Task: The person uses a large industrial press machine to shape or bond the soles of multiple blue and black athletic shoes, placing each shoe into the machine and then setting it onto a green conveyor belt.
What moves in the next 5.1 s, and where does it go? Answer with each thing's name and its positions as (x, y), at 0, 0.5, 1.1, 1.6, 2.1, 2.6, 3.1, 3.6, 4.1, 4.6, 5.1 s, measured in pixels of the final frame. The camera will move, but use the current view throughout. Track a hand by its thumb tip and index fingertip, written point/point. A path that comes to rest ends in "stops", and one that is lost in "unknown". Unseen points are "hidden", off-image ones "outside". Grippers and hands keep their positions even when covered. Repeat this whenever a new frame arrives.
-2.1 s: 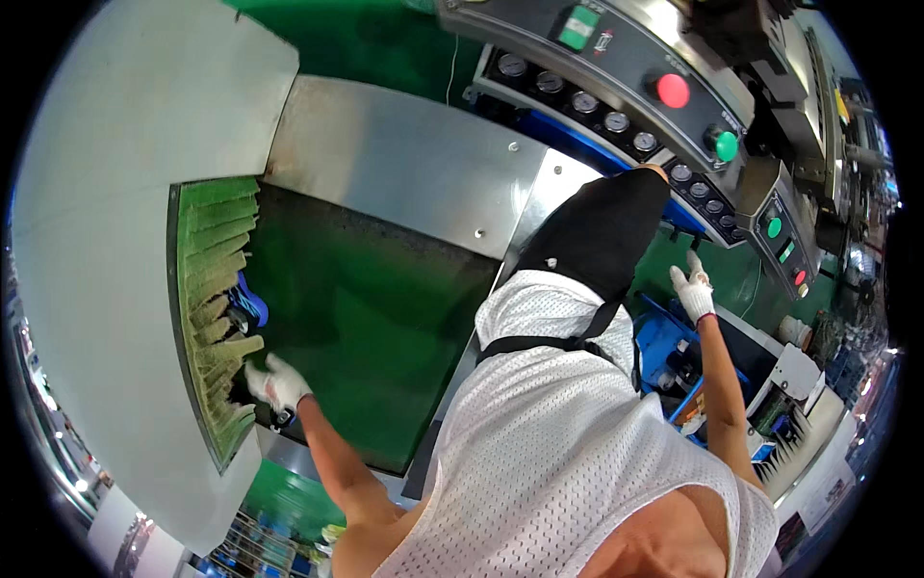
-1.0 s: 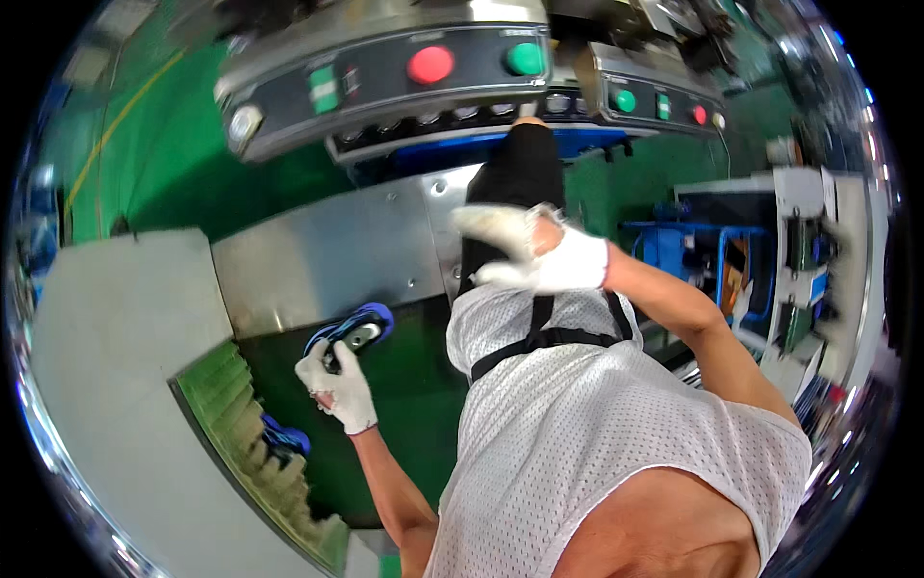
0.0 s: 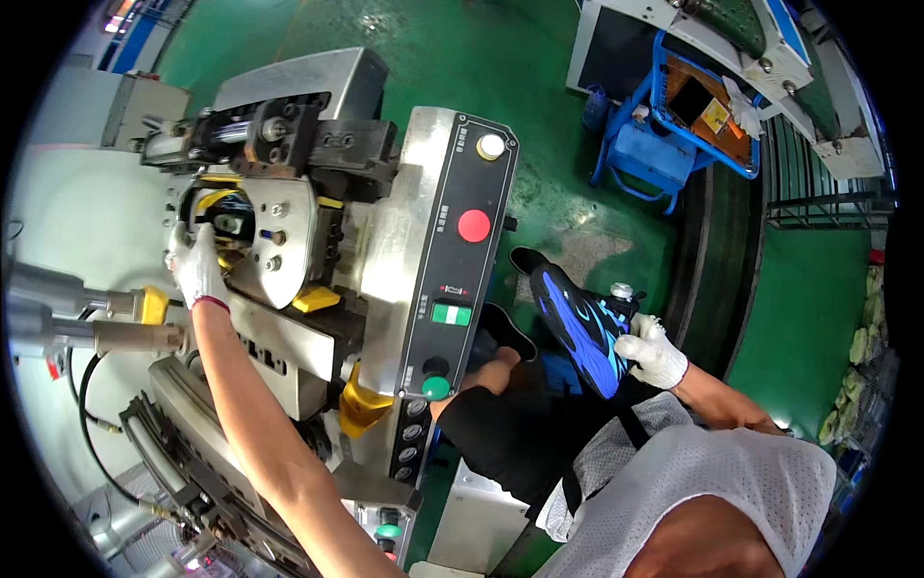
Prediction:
blue and black athletic shoe: (582, 327) (578, 312) (202, 218) (222, 211) (210, 215) (210, 215) hidden hidden hidden hidden hidden
blue and black athletic shoe: (224, 224) (177, 232) (477, 501) (458, 494) (481, 514) (725, 519) (836, 103) (806, 107) hidden hidden hidden
blue and black athletic shoe: hidden hidden hidden hidden hidden hidden hidden hidden outside (551, 556) (474, 571)
left hand: (205, 220)/(186, 219) (137, 267)/(123, 260) (512, 488)/(511, 481) (503, 488)/(504, 477) (506, 472)/(504, 465) (671, 422)/(692, 426) (642, 399)/(646, 374) (550, 442)/(534, 429) outside (557, 557)/(562, 559) (494, 554)/(488, 559)
right hand: (616, 338)/(610, 335) (606, 339)/(609, 323) (195, 231)/(232, 164) (233, 220)/(245, 197) (429, 400)/(383, 373) (629, 453)/(683, 364) (819, 81)/(820, 91) (785, 84)/(803, 82) (565, 321)/(542, 291) (491, 396)/(458, 373) (525, 553)/(497, 545)

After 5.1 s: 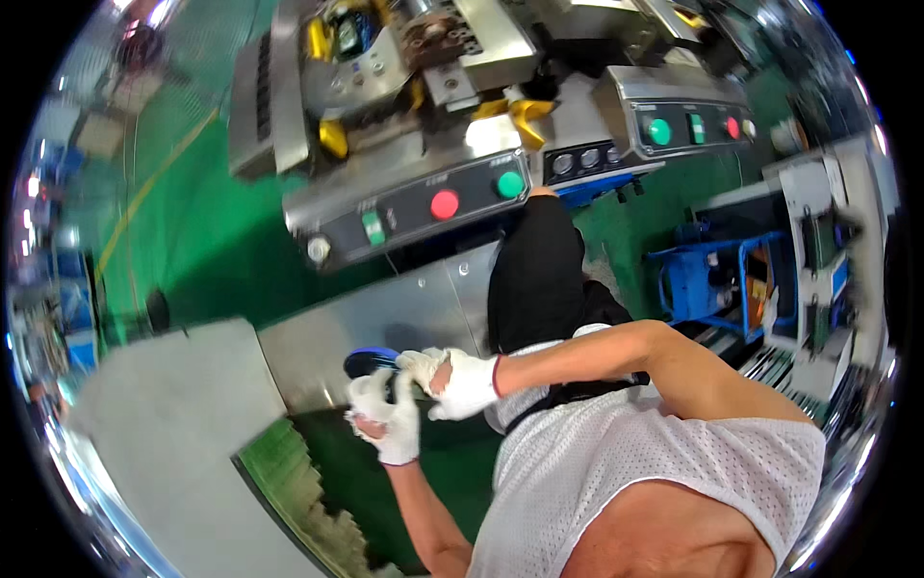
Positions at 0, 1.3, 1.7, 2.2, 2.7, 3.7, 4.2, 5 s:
blue and black athletic shoe: (381, 366) (583, 187) (366, 49) (357, 26) (318, 31) hidden hidden hidden
blue and black athletic shoe: (351, 32) (267, 80) (328, 362) (345, 361) (334, 356) (672, 254) (804, 218) (840, 271)
left hand: (402, 374)/(389, 375) (236, 93)/(197, 94) (329, 374)/(299, 371) (359, 377)/(331, 371) (332, 359)/(311, 367) (665, 251)/(664, 237) (659, 301)/(678, 275) (429, 336)/(414, 323)
right hand: (429, 406)/(407, 370) (601, 240)/(583, 211) (399, 56)/(395, 47) (352, 28)/(360, 21) (315, 150)/(312, 98) (620, 306)/(669, 250) (809, 212)/(805, 222) (670, 273)/(685, 257)

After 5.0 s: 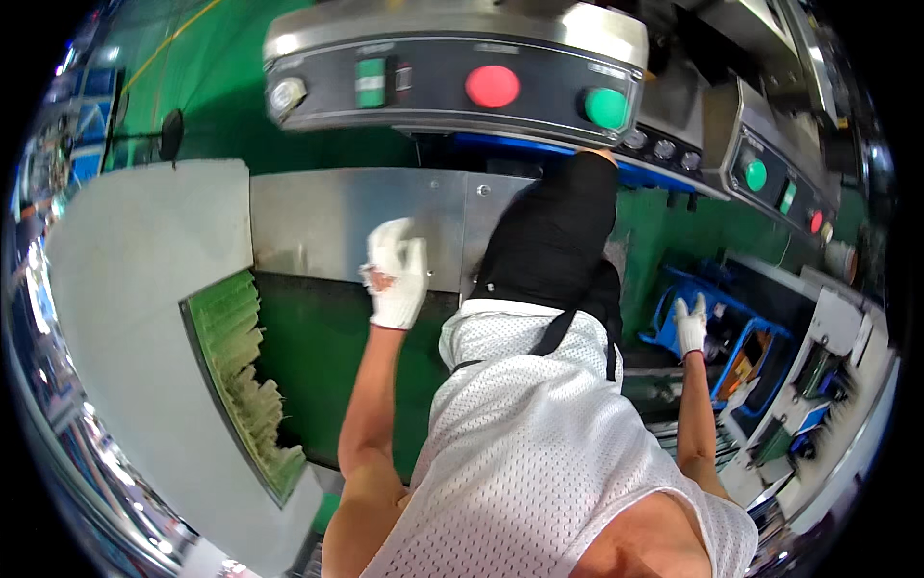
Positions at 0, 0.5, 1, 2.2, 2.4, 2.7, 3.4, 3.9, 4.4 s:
blue and black athletic shoe: hidden hidden hidden (756, 8) (758, 9) hidden (776, 443) (775, 453) hidden
left hand: (417, 242)/(407, 222) (246, 380)/(242, 389) (281, 347)/(266, 348) (610, 221)/(620, 210) (607, 215)/(615, 203) (616, 212)/(620, 212) (594, 191)/(599, 177) (611, 213)/(619, 202) (612, 235)/(627, 217)
right hand: (679, 302)/(699, 295) (698, 255)/(716, 237) (675, 268)/(696, 248) (733, 8)/(742, 14) outside/(750, 5) unknown

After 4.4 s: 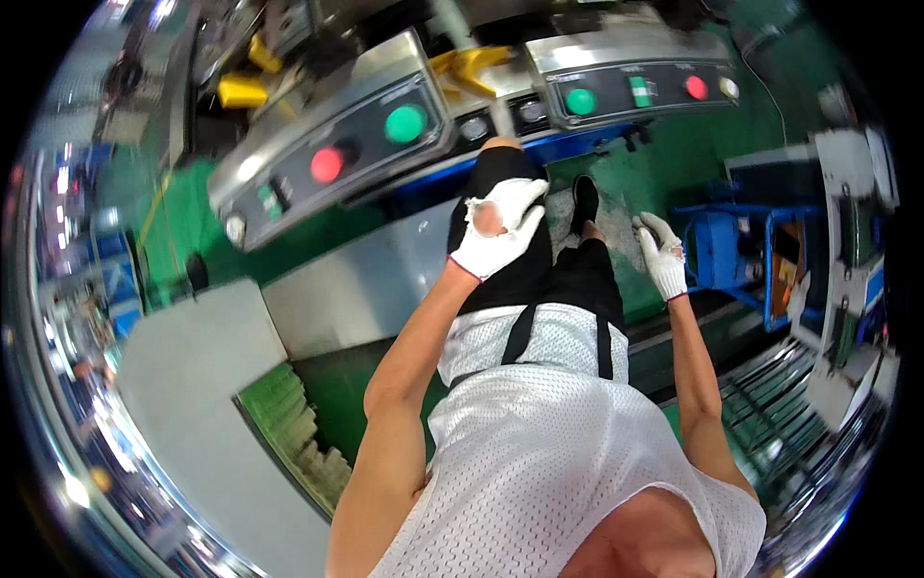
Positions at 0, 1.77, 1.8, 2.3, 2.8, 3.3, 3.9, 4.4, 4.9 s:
blue and black athletic shoe: hidden hidden hidden hidden (344, 454) (346, 351) (732, 153) outside outside
left hand: (540, 211)/(545, 188) (361, 481)/(363, 485) (358, 479)/(361, 483) (358, 435)/(360, 440) (355, 459)/(357, 463) (370, 353)/(362, 353) (576, 203)/(583, 175) (541, 202)/(540, 185) (539, 200)/(538, 182)
right hand: (644, 229)/(644, 215) (400, 375)/(381, 360) (404, 372)/(384, 356) (421, 371)/(394, 350) (407, 376)/(394, 354) (405, 363)/(373, 318) (662, 202)/(668, 180) outside outside

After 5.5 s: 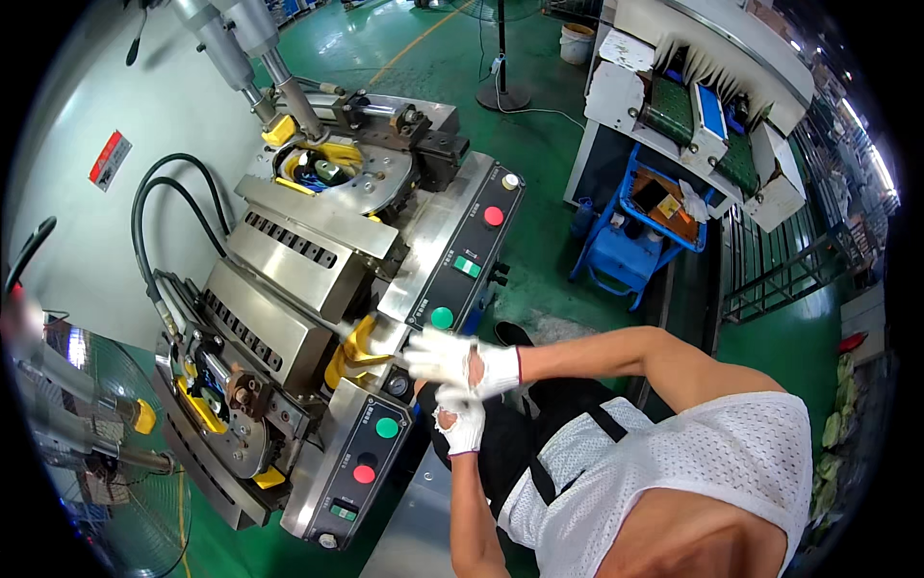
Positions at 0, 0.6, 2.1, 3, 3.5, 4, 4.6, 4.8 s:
left hand: (469, 386)/(460, 377) (452, 388)/(440, 383) (437, 383)/(433, 393) (453, 381)/(434, 379) (455, 373)/(433, 372) (458, 376)/(443, 376) (451, 389)/(438, 376) (440, 394)/(426, 384)
right hand: (439, 399)/(412, 371) (446, 433)/(433, 420) (439, 430)/(443, 425) (457, 427)/(436, 422) (463, 427)/(444, 419) (455, 426)/(434, 413) (449, 432)/(427, 423) (437, 436)/(421, 427)

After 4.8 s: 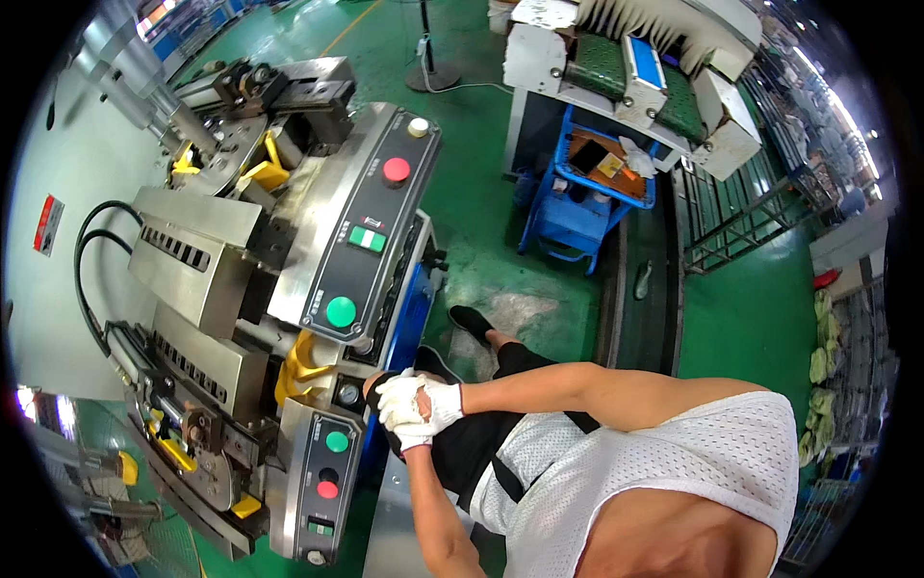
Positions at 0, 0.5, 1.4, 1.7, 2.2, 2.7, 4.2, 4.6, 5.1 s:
left hand: (417, 379)/(403, 370) (441, 369)/(422, 360) (428, 367)/(400, 368) (431, 376)/(417, 366) (437, 370)/(425, 359) (435, 374)/(424, 362) (448, 360)/(449, 361) (443, 365)/(440, 361) (445, 365)/(442, 362)
right hand: (411, 422)/(394, 414) (425, 411)/(409, 401) (423, 415)/(408, 405) (420, 419)/(404, 410) (427, 409)/(406, 396) (427, 409)/(403, 396) (435, 290)/(434, 280) (418, 154)/(435, 146) (414, 154)/(433, 147)

